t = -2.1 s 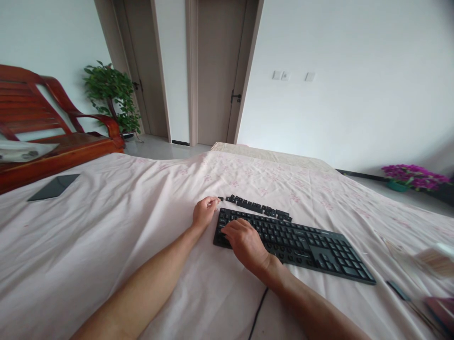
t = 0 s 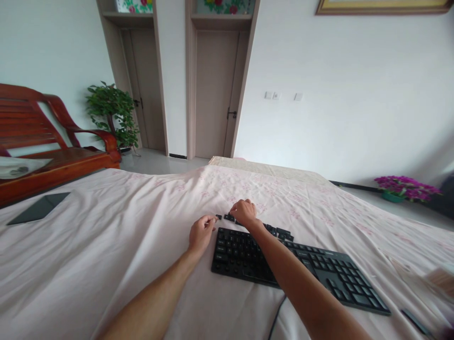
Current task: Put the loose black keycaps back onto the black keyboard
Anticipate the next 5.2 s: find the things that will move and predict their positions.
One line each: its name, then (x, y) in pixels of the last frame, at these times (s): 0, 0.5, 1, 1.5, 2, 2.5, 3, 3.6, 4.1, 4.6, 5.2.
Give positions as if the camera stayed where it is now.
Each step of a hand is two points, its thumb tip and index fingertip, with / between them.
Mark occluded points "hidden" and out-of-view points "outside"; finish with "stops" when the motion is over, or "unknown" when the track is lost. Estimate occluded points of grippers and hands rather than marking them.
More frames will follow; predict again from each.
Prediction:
black keycap: (225, 218) (221, 219) (224, 219) (232, 227) hidden hidden hidden hidden hidden hidden hidden
left hand: (215, 219)/(218, 219) (219, 215)/(219, 219) (223, 217)/(223, 220) (230, 223)/(230, 228) (207, 211)/(209, 217) (209, 213)/(211, 218) stops
right hand: (233, 212)/(232, 213) (224, 216)/(222, 217) (227, 219)/(225, 221) (236, 225)/(234, 229) (234, 264)/(236, 266) (234, 263)/(234, 267) (236, 271)/(230, 273) (243, 214)/(238, 215) (237, 213)/(238, 214) (236, 213)/(238, 212) (234, 211)/(234, 213)

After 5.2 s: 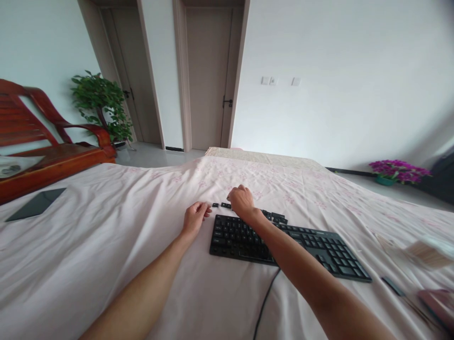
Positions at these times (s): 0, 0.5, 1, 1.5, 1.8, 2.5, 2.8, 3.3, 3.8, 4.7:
right hand: (230, 198)/(230, 201) (236, 245)/(235, 245) (236, 246)/(236, 247) (236, 249)/(235, 250) (237, 256)/(228, 246) (240, 255)/(230, 245) (250, 209)/(241, 209) (239, 202)/(239, 204) (237, 202)/(235, 202) (242, 243)/(236, 240)

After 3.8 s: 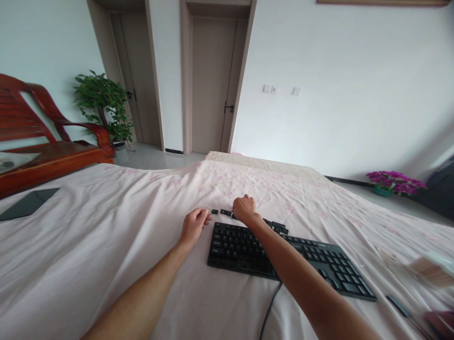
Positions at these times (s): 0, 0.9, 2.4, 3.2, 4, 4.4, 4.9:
right hand: (237, 209)/(235, 209) (242, 254)/(236, 251) (255, 246)/(239, 245) (241, 212)/(242, 212) (250, 248)/(246, 246) (249, 262)/(247, 259) (256, 268)/(248, 262)

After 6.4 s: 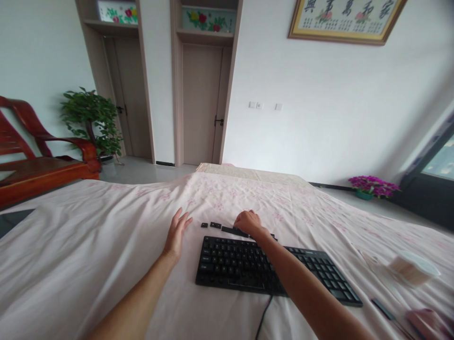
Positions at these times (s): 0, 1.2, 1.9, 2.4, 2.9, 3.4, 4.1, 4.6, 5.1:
left hand: (185, 216)/(181, 208) (191, 223)/(190, 217) (191, 224)/(191, 217) (192, 224)/(191, 218) (193, 224)/(192, 219) stops
right hand: (238, 226)/(237, 225) (242, 246)/(238, 245) (245, 275)/(246, 278) (257, 284)/(241, 270) (252, 234)/(244, 234) (242, 226)/(240, 228) (249, 249)/(245, 247) (252, 276)/(249, 273) (251, 276)/(253, 281)

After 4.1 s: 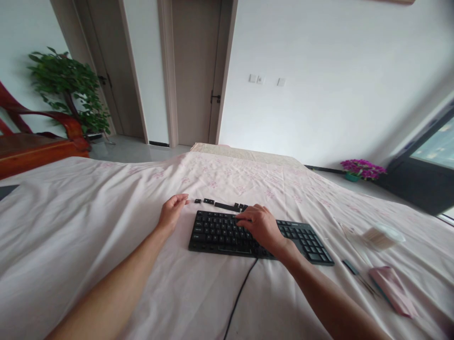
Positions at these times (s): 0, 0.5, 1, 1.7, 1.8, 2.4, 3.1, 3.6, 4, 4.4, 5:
right hand: (239, 220)/(236, 219) (241, 243)/(238, 241) (240, 243)/(242, 247) (241, 244)/(242, 246) (242, 243)/(243, 247) (250, 251)/(240, 244) (244, 202)/(240, 202) (237, 204)/(238, 204) (237, 200)/(238, 203) (249, 234)/(245, 232) (249, 245)/(246, 241)

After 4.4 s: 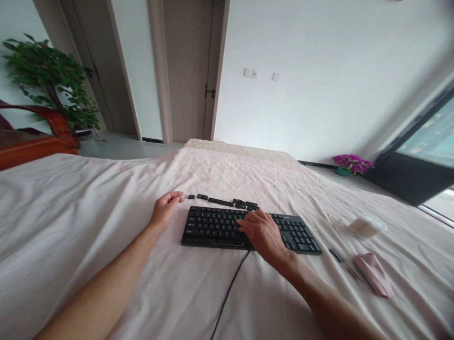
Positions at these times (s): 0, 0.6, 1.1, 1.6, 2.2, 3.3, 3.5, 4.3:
black keycap: (236, 200) (236, 200) (236, 200) (236, 200) hidden hidden (229, 193) (216, 211)
left hand: (180, 197)/(181, 194) (181, 197)/(182, 194) (181, 197)/(182, 195) (181, 197)/(183, 195) (181, 196)/(182, 194) (182, 196)/(183, 194) (182, 195)/(182, 194) (214, 215)/(219, 207)
right hand: (241, 227)/(238, 226) (242, 237)/(239, 234) (248, 241)/(239, 239) (248, 232)/(239, 232) (238, 197)/(235, 199) (236, 199)/(229, 196) (231, 197)/(225, 192) (217, 208)/(215, 211)

